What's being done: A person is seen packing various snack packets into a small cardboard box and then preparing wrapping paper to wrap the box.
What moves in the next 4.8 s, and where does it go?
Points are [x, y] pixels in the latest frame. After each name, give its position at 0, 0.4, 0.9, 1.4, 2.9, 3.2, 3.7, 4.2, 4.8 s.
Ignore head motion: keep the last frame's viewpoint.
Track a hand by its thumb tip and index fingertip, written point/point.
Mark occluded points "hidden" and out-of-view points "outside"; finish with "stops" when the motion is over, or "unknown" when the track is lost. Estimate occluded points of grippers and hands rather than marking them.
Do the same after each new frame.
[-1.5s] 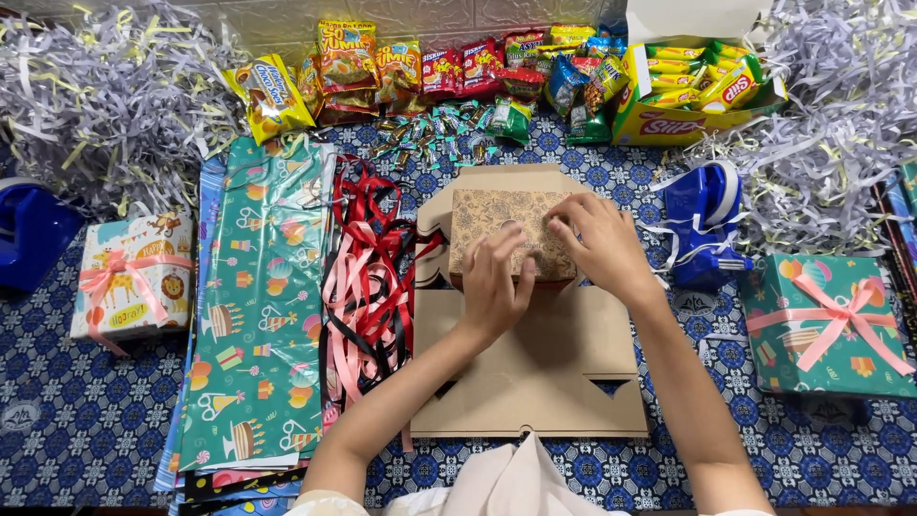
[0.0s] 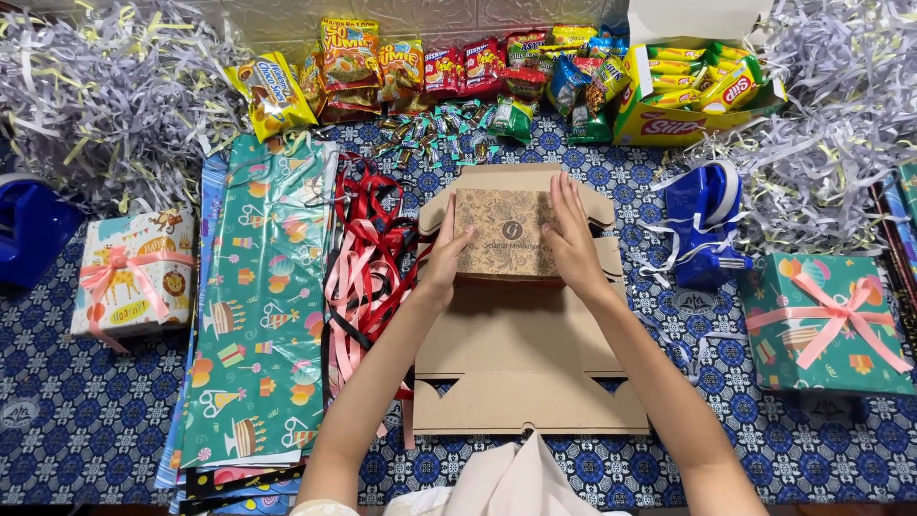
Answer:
small floral-print cardboard box: [509, 234] [514, 235] [516, 255] [532, 258] [519, 254] [520, 256] [518, 258] [527, 258] [538, 271]
left hand: [470, 226]/[452, 195] [462, 230]/[452, 203] [473, 251]/[432, 210] [500, 259]/[471, 205] [469, 241]/[464, 205] [472, 241]/[471, 202] [469, 247]/[457, 207] [454, 246]/[469, 205] [444, 244]/[457, 246]
right hand: [546, 226]/[553, 175] [552, 227]/[575, 187] [608, 215]/[581, 240] [549, 234]/[560, 185] [490, 277]/[476, 245] [540, 231]/[554, 187] [551, 231]/[575, 197] [565, 232]/[575, 207] [595, 211]/[582, 204]

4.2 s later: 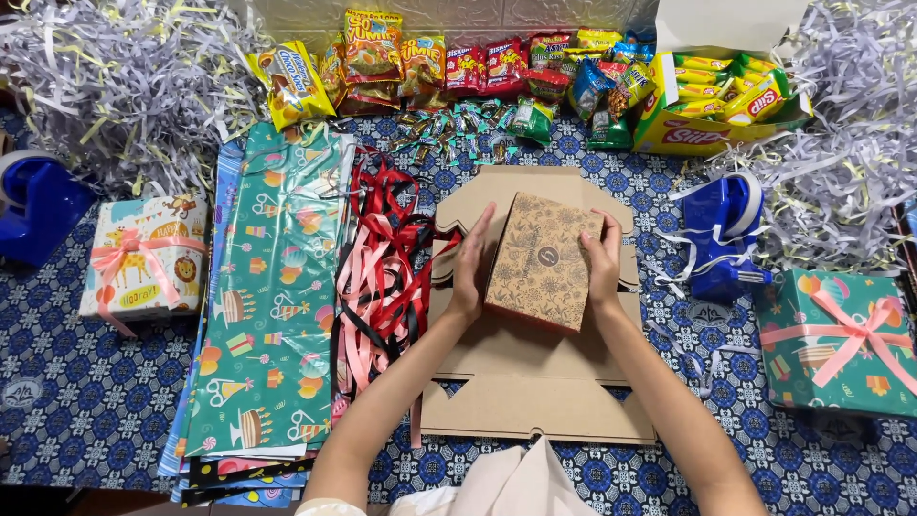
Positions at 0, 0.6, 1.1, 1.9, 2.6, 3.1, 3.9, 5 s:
small floral-print cardboard box: [545, 262] [553, 277] [562, 271] [559, 236] [542, 241] [557, 257] [548, 247] [536, 242]
left hand: [474, 246]/[489, 206] [462, 244]/[474, 246] [497, 249]/[475, 254] [538, 284]/[496, 208] [511, 267]/[499, 205] [511, 260]/[516, 219] [484, 238]/[480, 240] [488, 253]/[467, 199]
right hand: [584, 238]/[594, 213] [614, 218]/[600, 211] [623, 219]/[605, 200] [636, 215]/[616, 189] [586, 235]/[587, 255] [601, 230]/[607, 197] [622, 226]/[610, 227] [577, 237]/[594, 197]

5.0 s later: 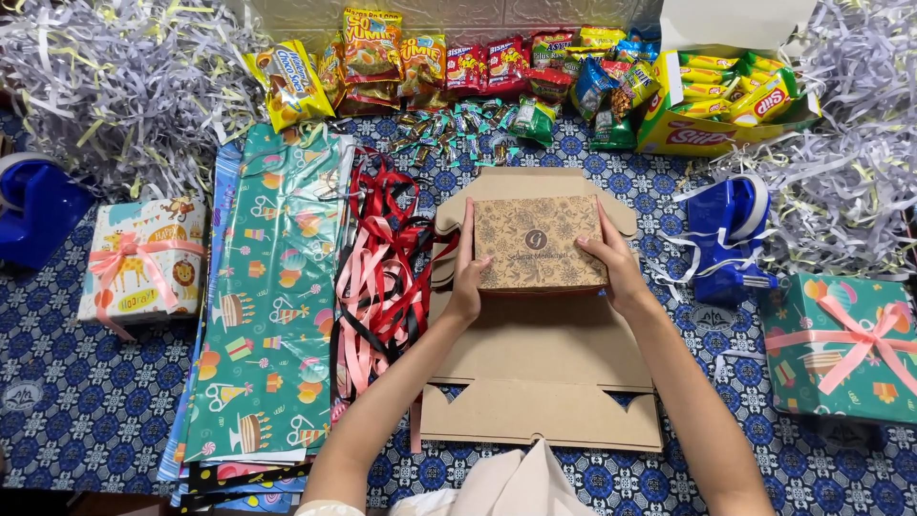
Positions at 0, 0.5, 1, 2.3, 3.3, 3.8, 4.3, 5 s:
small floral-print cardboard box: [537, 245] [578, 209] [598, 195] [600, 167] [588, 186] stops
left hand: [488, 256]/[467, 202] [503, 258]/[500, 207] [522, 270]/[528, 222] [524, 269]/[539, 236] [399, 268]/[400, 266] [338, 298]/[313, 285] [314, 300]/[312, 302] [255, 296]/[255, 279]
right hand: [579, 241]/[597, 200] [622, 207]/[644, 177] [620, 198]/[682, 150] [578, 217]/[574, 186] [514, 272]/[507, 238] stops

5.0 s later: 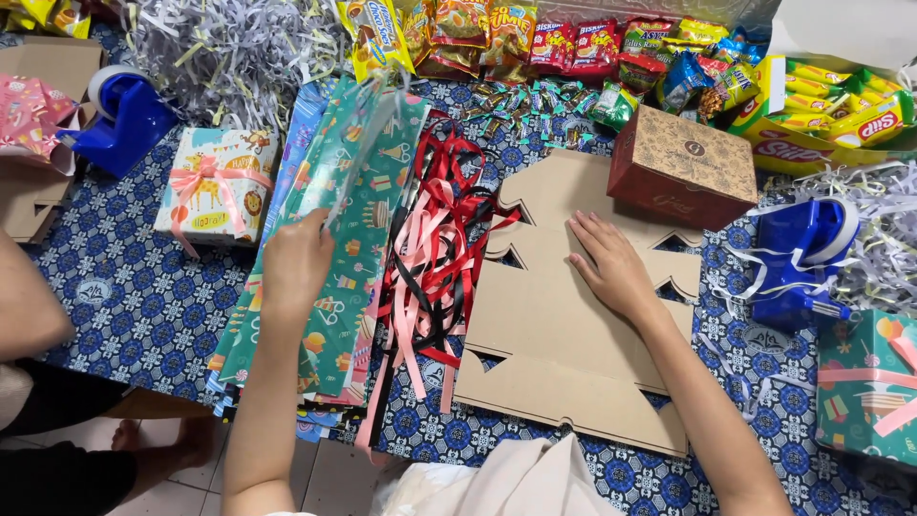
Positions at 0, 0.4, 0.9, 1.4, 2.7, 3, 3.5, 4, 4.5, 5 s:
teal birthday wrapping paper sheet with white back: [330, 236] [333, 215] [371, 259] [445, 245] [585, 271] [586, 250] [595, 242] [580, 236] [589, 210] [588, 212]
left hand: [324, 233]/[325, 217] [293, 221]/[300, 175] [360, 209]/[369, 188] [426, 202]/[423, 162] [592, 253]/[590, 206] [603, 237]/[610, 217] [513, 234]/[512, 213] [509, 233]/[505, 213] [551, 366]/[550, 319] [560, 339]/[559, 321]
right hand: [570, 257]/[568, 222] [570, 255]/[568, 221] [571, 256]/[568, 221] [571, 256]/[569, 221] [601, 264]/[641, 192] [585, 268]/[647, 195] [643, 286]/[714, 236] [552, 401]/[546, 354] [576, 340]/[573, 337] [603, 348]/[597, 342]

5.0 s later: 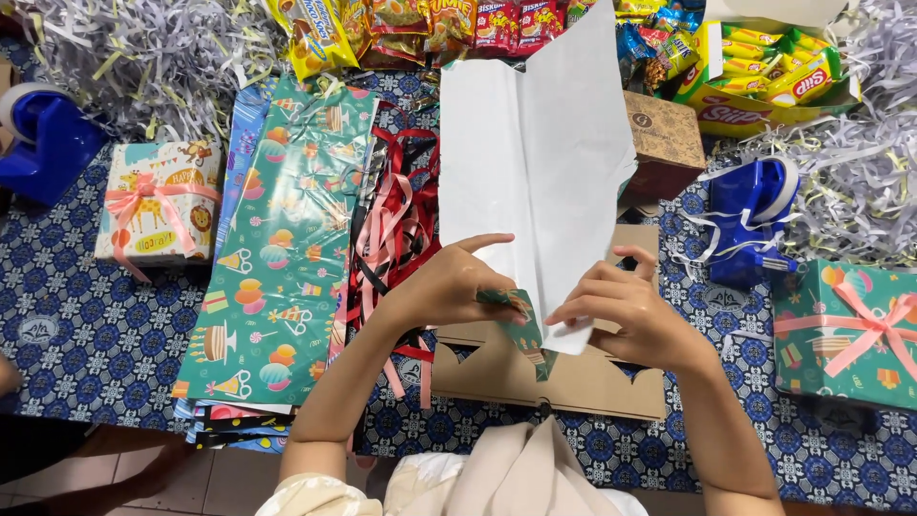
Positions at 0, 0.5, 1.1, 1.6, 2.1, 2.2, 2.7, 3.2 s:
teal birthday wrapping paper sheet with white back: [533, 198] [529, 204] [536, 229] [529, 241] [543, 250] [541, 251] [550, 251] [552, 251]
left hand: [524, 326]/[521, 308] [513, 326]/[513, 309] [484, 358]/[492, 347] [552, 267]/[529, 217] [559, 276]/[543, 227] [552, 278]/[543, 227] [546, 266]/[552, 228] [551, 268]/[553, 229]
right hand: [567, 329]/[560, 324] [584, 336]/[567, 345] [610, 377]/[580, 353] [609, 404]/[582, 389] [559, 338]/[551, 297] [527, 308]/[522, 255] [569, 269]/[590, 231] [705, 172]/[720, 189]

